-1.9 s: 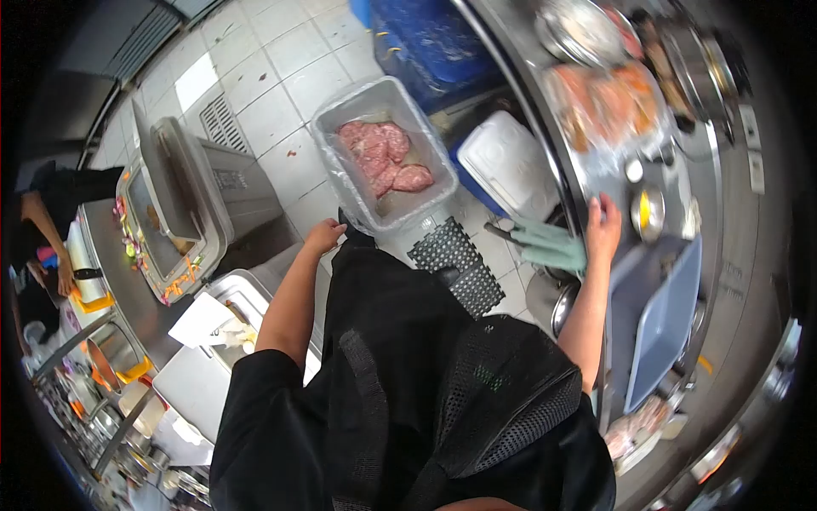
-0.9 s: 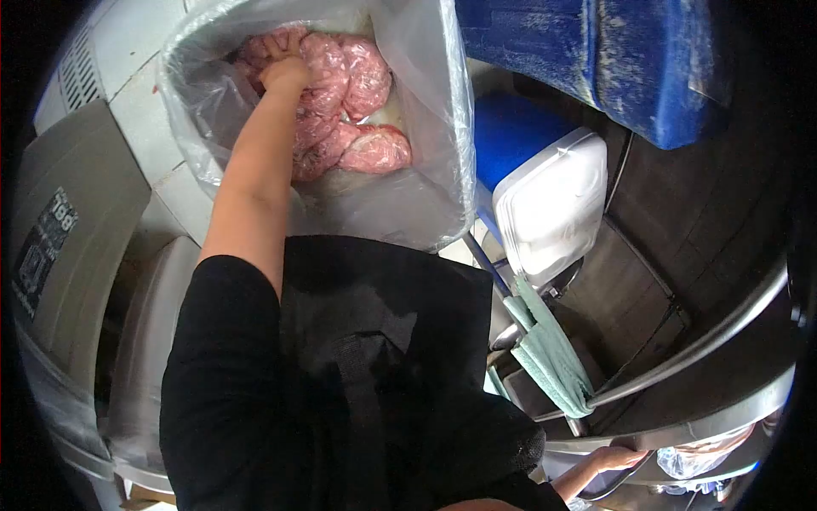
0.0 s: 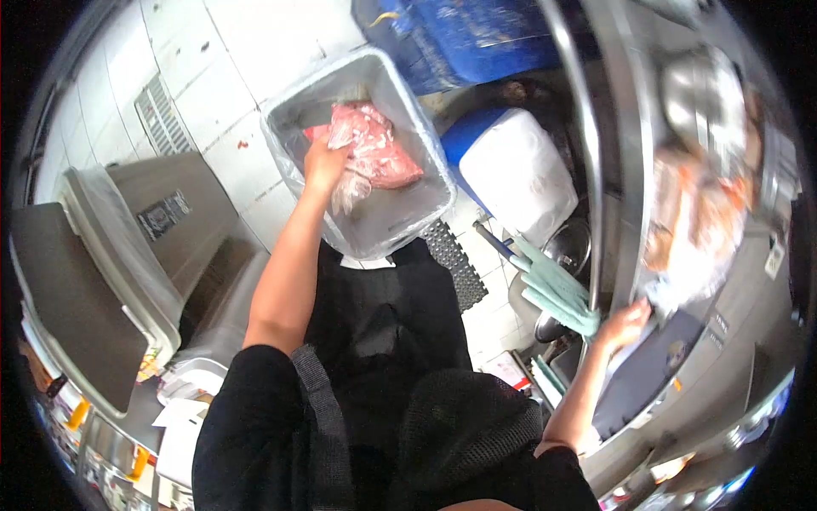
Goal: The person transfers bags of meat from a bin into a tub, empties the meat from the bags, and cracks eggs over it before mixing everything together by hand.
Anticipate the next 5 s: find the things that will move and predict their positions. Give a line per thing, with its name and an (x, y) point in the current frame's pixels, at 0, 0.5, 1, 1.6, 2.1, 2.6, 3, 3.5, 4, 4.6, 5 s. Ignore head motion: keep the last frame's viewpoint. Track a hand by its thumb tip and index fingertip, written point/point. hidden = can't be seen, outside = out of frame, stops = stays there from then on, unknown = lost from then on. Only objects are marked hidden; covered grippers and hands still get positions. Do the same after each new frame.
clear plastic bag of raw meat: (373, 147) (614, 274) (675, 408) (638, 385) stops
clear plastic bag of raw meat: (351, 134) (644, 212) (694, 405) (652, 379) stops
clear plastic bag of raw meat: hidden hidden hidden hidden (343, 160) (343, 160) (340, 153) (360, 133) (418, 172) (675, 425) (633, 399)
clear plastic bag of raw meat: (363, 172) (363, 172) (363, 172) (363, 172) (363, 172) (363, 172) (363, 172) (344, 163) (368, 126) (719, 385) (639, 389)
left hand: (345, 148)/(343, 134) (664, 386)/(701, 364) (702, 429)/(707, 424) (722, 397)/(724, 390) (312, 277)/(309, 267) (369, 196)/(362, 176) (360, 172)/(360, 158) (357, 143)/(354, 138) (400, 179)/(392, 144) (692, 458)/(706, 449) (675, 427)/(686, 408)
right hand: (642, 301)/(639, 300) (638, 305)/(636, 310) (532, 383)/(531, 380) (510, 375)/(505, 373) (640, 298)/(642, 294) (647, 284)/(649, 280) (657, 313)/(673, 309) (661, 318)/(668, 309) (644, 284)/(643, 287) (492, 393)/(490, 392) (462, 397)/(457, 395)

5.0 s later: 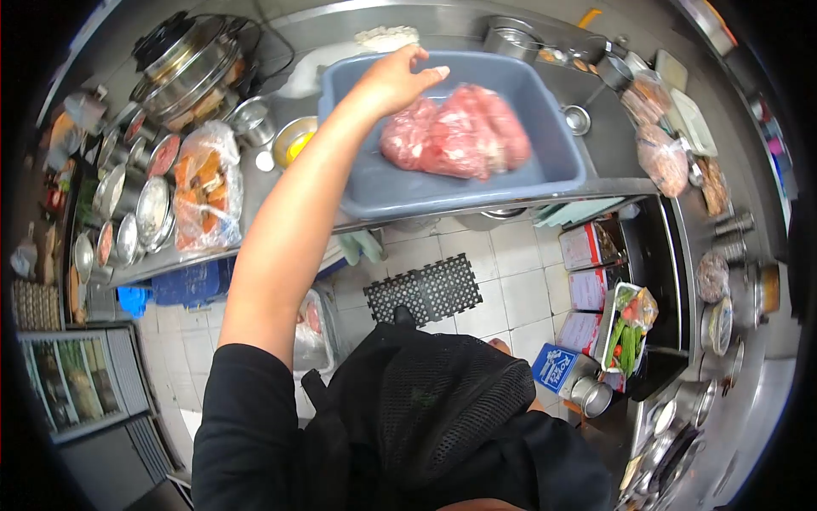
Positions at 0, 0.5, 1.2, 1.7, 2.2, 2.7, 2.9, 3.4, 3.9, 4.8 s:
clear plastic bag of raw meat: (513, 141) (513, 141) (513, 141) (513, 141) (513, 141) (513, 141) (513, 141) (513, 141) (513, 141) (524, 126)
clear plastic bag of raw meat: (290, 314) (290, 314) (290, 314) (301, 317) (305, 323) (251, 335) (208, 321) (221, 137) (451, 110) (453, 90)
clear plastic bag of raw meat: (313, 317) (313, 317) (313, 317) (313, 317) (311, 309) (258, 337) (219, 334) (215, 210) (400, 93) (392, 103)
left hand: (439, 75)/(414, 63) (203, 354)/(207, 351) (285, 321)/(276, 319) (303, 315)/(299, 311) (307, 320)/(306, 318) (247, 346)/(250, 349) (204, 343)/(205, 338) (168, 188)/(175, 170) (433, 106)/(426, 96) (518, 127)/(510, 126)
right hand: (485, 343)/(487, 346) (292, 266)/(292, 256) (291, 209)/(282, 182) (270, 221)/(261, 190) (279, 215)/(269, 187) (262, 242)/(245, 222) (262, 250)/(251, 235) (475, 354)/(477, 355) (519, 317)/(517, 318) (563, 284)/(559, 286)

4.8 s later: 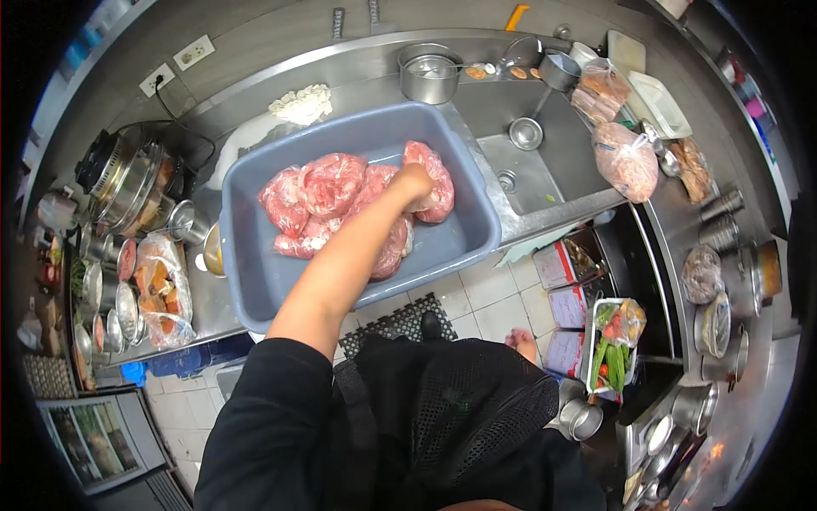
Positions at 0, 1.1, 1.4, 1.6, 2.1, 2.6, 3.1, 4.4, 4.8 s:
clear plastic bag of raw meat: (430, 181) (346, 215) (349, 209) (353, 205) (345, 199) (366, 138) (415, 159) (339, 179) (296, 276)
left hand: (423, 184)/(418, 184) (355, 171)/(347, 183) (353, 175)/(341, 174) (349, 171)/(342, 171) (298, 203)/(290, 191) (309, 128)/(329, 126) (392, 114)/(400, 118) (351, 183)/(335, 167) (286, 252)/(278, 231)
right hand: (515, 330)/(512, 331) (350, 171)/(348, 166) (358, 170)/(355, 159) (365, 170)/(357, 160) (398, 146)/(393, 143) (412, 108)/(397, 108) (423, 111)/(411, 119) (378, 143)/(368, 146) (395, 205)/(403, 199)

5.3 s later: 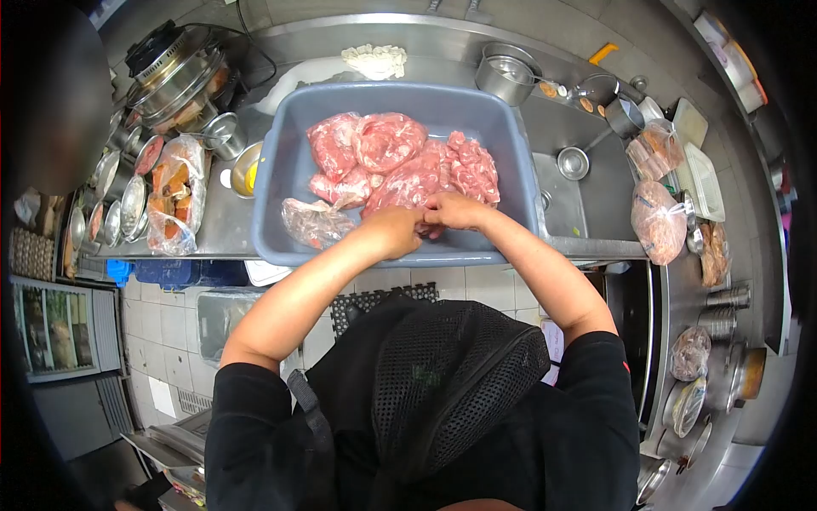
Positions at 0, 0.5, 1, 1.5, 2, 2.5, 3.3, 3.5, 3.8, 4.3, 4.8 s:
clear plastic bag of raw meat: (402, 194) (374, 189) (365, 203) (375, 192) (378, 147) (389, 174) (370, 169) (377, 161) (362, 154) (300, 216) (300, 216)
clear plastic bag of raw meat: (437, 161) (437, 161) (437, 161) (437, 161) (437, 161) (437, 161) (437, 161) (437, 161) (437, 161) (420, 180) (442, 182)
left hand: (420, 249)/(423, 229) (368, 177)/(352, 178) (382, 163)/(386, 166) (365, 171)/(359, 168) (335, 142)/(310, 134) (353, 143)/(360, 139) (328, 145)/(335, 136) (330, 139)/(338, 130) (334, 172)/(328, 162) (396, 183)/(396, 171) (438, 153)/(435, 158)
right hand: (419, 218)/(419, 223) (388, 146)/(387, 146) (379, 173)/(381, 158) (412, 156)/(406, 140) (447, 121)/(438, 114) (404, 144)/(392, 160) (402, 139)/(402, 159) (431, 109)/(425, 140) (410, 127)/(396, 135) (434, 160)/(427, 148) (458, 139)/(455, 130)

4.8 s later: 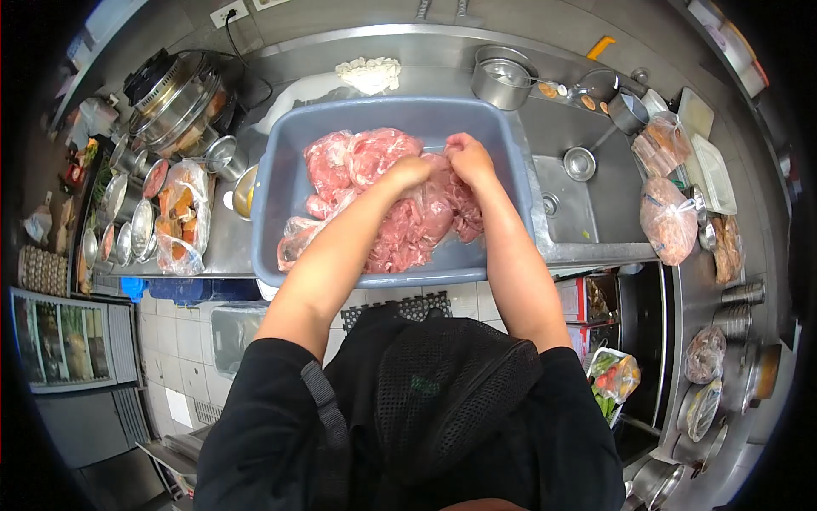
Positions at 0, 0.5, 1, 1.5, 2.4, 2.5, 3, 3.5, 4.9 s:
clear plastic bag of raw meat: (431, 198) (405, 203) (420, 195) (406, 180) (434, 158) (437, 153) (396, 141) (249, 249) (262, 233)
clear plastic bag of raw meat: (383, 152) (383, 152) (383, 152) (383, 152) (383, 152) (383, 152) (383, 152) (383, 152) (406, 154)
left hand: (431, 166)/(429, 171) (424, 146)/(423, 156) (405, 169)/(404, 166) (373, 182)/(371, 170) (419, 112)/(425, 108) (420, 115)/(426, 112) (392, 81)/(396, 96) (314, 234)/(297, 219) (423, 110)/(422, 115)
right hand: (450, 150)/(447, 142) (430, 152)/(436, 148) (453, 153)/(452, 149) (457, 135)/(459, 135) (459, 127)/(447, 122) (462, 128)/(448, 124) (451, 128)/(440, 124) (411, 166)/(410, 165) (455, 123)/(454, 110)

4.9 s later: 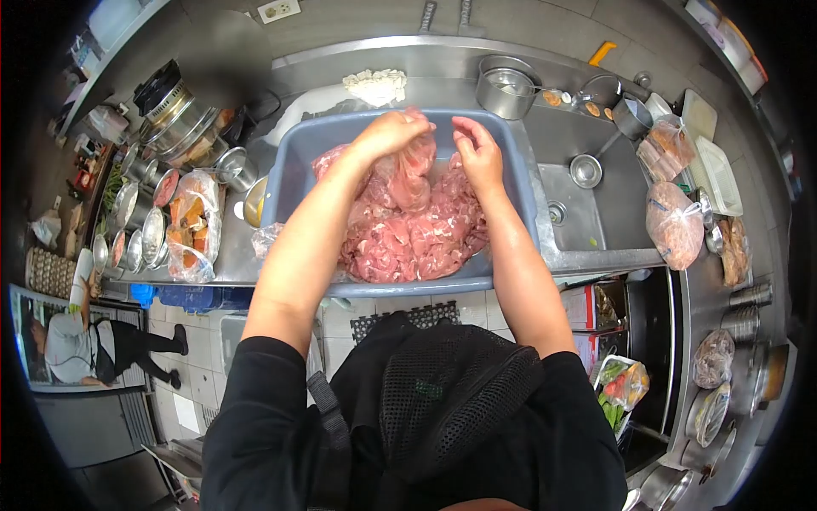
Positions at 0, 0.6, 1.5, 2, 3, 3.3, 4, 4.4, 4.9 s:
clear plastic bag of raw meat: (411, 166) (402, 205) (418, 185) (430, 143) (440, 134) (410, 131) (328, 247) stops
clear plastic bag of raw meat: (329, 162) (329, 162) (329, 162) (329, 162) (329, 162) (329, 162) (338, 167) (354, 169) (382, 160)
left hand: (427, 122)/(427, 127) (420, 162)/(418, 171) (365, 172)/(362, 164) (384, 117)/(397, 117) (433, 92)/(443, 96) (391, 84)/(410, 91) (346, 166)/(341, 153) (361, 164)/(348, 153) (390, 106)/(366, 124)
right hand: (459, 134)/(458, 122) (410, 185)/(406, 169) (470, 156)/(467, 155) (483, 124)/(457, 125) (485, 120)/(465, 129) (454, 132)/(447, 146) (419, 167)/(415, 166) (427, 162)/(424, 160) (419, 156)/(421, 140)

